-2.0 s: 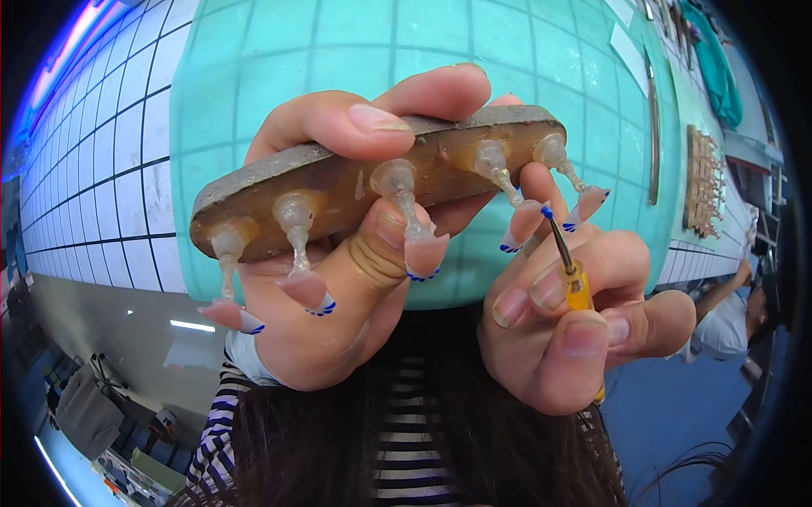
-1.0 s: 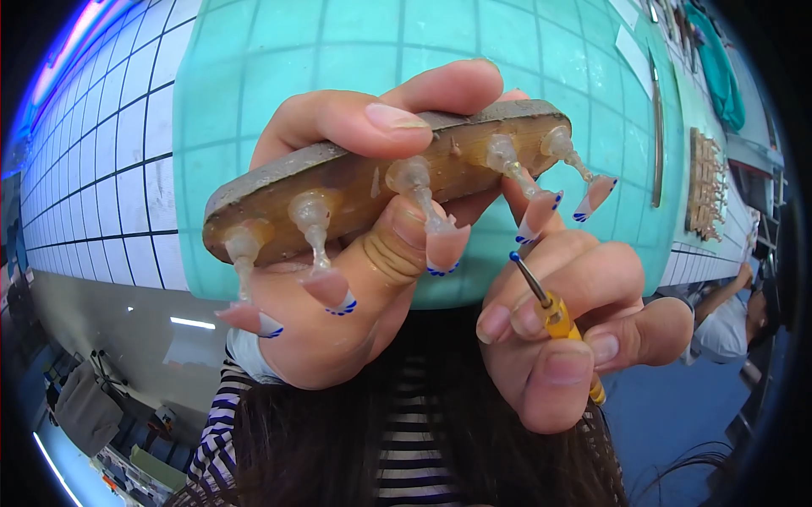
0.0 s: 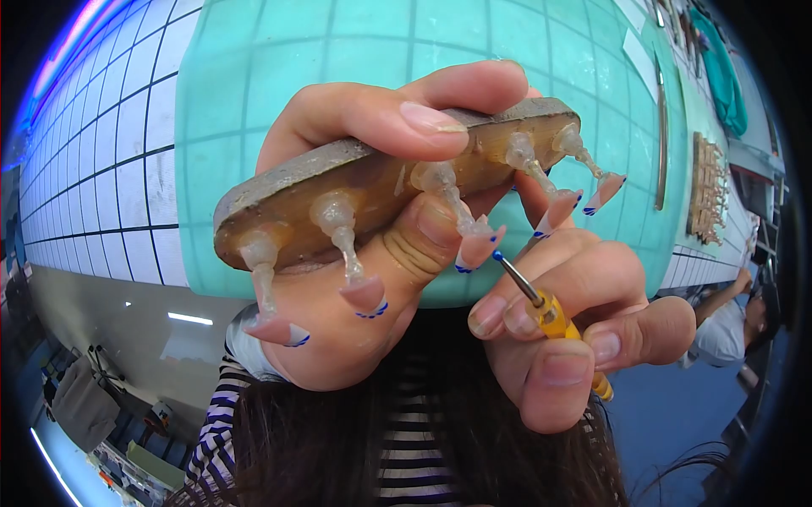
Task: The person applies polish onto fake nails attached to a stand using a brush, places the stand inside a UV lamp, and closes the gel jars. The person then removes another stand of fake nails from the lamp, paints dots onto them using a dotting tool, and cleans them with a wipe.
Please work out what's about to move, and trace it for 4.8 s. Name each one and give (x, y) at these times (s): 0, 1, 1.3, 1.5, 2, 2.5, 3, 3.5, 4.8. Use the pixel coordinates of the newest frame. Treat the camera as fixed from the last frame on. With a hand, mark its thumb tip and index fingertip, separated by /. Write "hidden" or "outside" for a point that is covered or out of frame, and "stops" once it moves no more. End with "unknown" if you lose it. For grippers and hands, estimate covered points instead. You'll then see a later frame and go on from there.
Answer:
wooden stand with five blue-and-white fake nails: (403, 175) (363, 113) (368, 101) (419, 109) (428, 149) (424, 153) (428, 155) (427, 146) (440, 149)
yellow dotting tool: (561, 330) (600, 261) (611, 274) (603, 370) (543, 332) (542, 327) (543, 329) (539, 353) (521, 343)
left hand: (469, 247)/(445, 103) (428, 95)/(336, 6) (285, 63)/(294, 47) (386, 137)/(396, 16) (443, 220)/(432, 56) (448, 241)/(435, 76) (455, 236)/(438, 79) (495, 230)/(437, 64) (497, 245)/(445, 86)
right hand: (564, 368)/(606, 343) (550, 209)/(598, 229) (573, 229)/(614, 243) (587, 375)/(631, 349) (538, 354)/(591, 350) (543, 355)/(592, 346) (549, 349)/(592, 348) (547, 376)/(586, 367) (523, 384)/(567, 353)

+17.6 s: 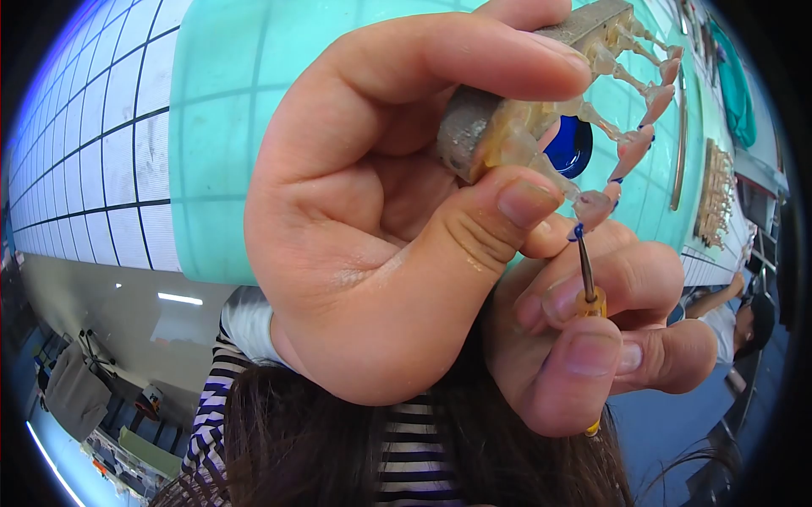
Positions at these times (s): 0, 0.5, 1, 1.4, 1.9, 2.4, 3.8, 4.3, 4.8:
wooden stand with five blue-and-white fake nails: hidden hidden (557, 90) (561, 90) (606, 112) (613, 101) (280, 0) (295, 8) (274, 24)
yellow dotting tool: (593, 327) (598, 331) (604, 336) (609, 336) (613, 336) (625, 347) hidden (670, 15) hidden
small white wipe: hidden hidden hidden hidden hidden hidden (686, 79) (661, 54) (762, 203)
right hand: (604, 369)/(629, 361) (617, 363)/(635, 358) (622, 370)/(637, 363) (625, 368)/(640, 361) (631, 360)/(653, 360) (599, 369)/(655, 370) (698, 37)/(705, 43) (676, 10)/(679, 8) unknown

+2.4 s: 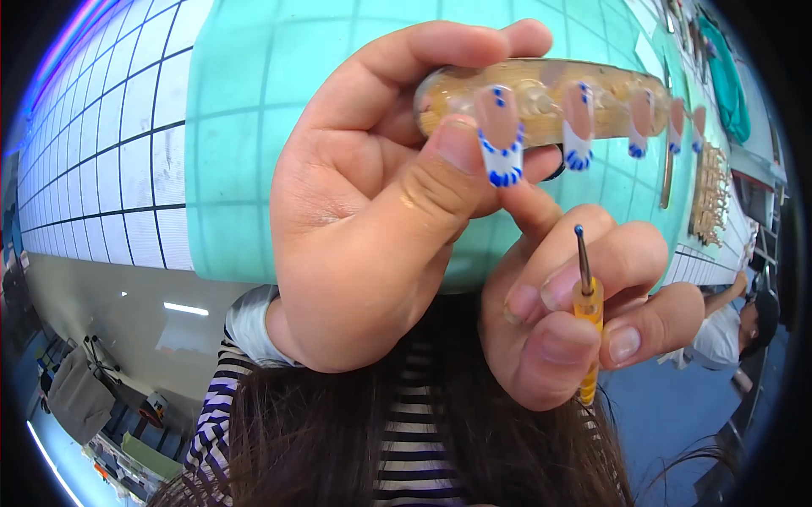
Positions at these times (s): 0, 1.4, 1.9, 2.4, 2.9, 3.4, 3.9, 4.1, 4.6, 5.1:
wooden stand with five blue-and-white fake nails: (558, 101) (287, 47) (299, 63) (285, 70) (271, 168) (271, 187) (268, 211) (276, 186) (294, 165) (511, 76)
yellow dotting tool: (589, 317) (705, 48) (651, 15) hidden (746, 301) (709, 287) (654, 272) (694, 282) (737, 329) (779, 288)
small white wipe: hidden (669, 77) (645, 55) (729, 177) (616, 262) (557, 232) (493, 260) (553, 258) (629, 217) (691, 193)
left hand: (515, 108)/(465, 30) (341, 126)/outside (483, 217)/outside (469, 199)/outside (492, 209)/(336, 36) (498, 215)/(328, 57) (499, 236)/(310, 72) (496, 214)/(341, 41) (495, 193)/(372, 32) (672, 304)/outside
right hand: (563, 337)/(624, 340) (678, 33)/(686, 38) (657, 9)/(660, 6) unknown

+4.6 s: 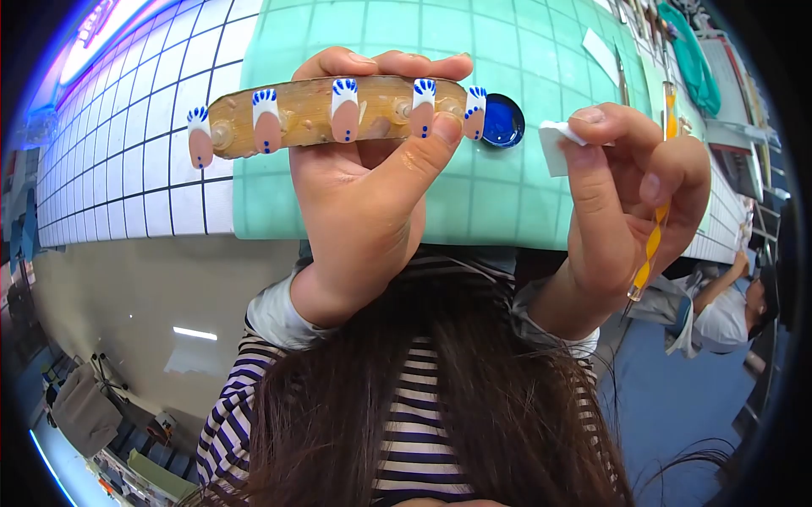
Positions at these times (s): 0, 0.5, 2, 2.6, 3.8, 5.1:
wooden stand with five blue-and-white fake nails: (343, 113) (435, 61) (464, 63) (419, 73) (427, 92) (458, 104)
yellow dotting tool: (665, 190) (707, 160) (685, 255) (668, 190) (645, 189) (699, 335)
small white wipe: (557, 146) (607, 122) (599, 179) (576, 178) (546, 144) (667, 323)
left hand: (448, 126)/(380, 52) (497, 102)/(461, 5) (500, 98)/(458, 25) (559, 141)/(441, 11) (493, 145)/(461, 54) (496, 141)/(466, 65)
right hand: (579, 143)/(649, 176) (632, 125)/(686, 152) (604, 189)/(658, 238) (579, 188)/(661, 190) (533, 163)/(629, 184) (682, 323)/(695, 326)

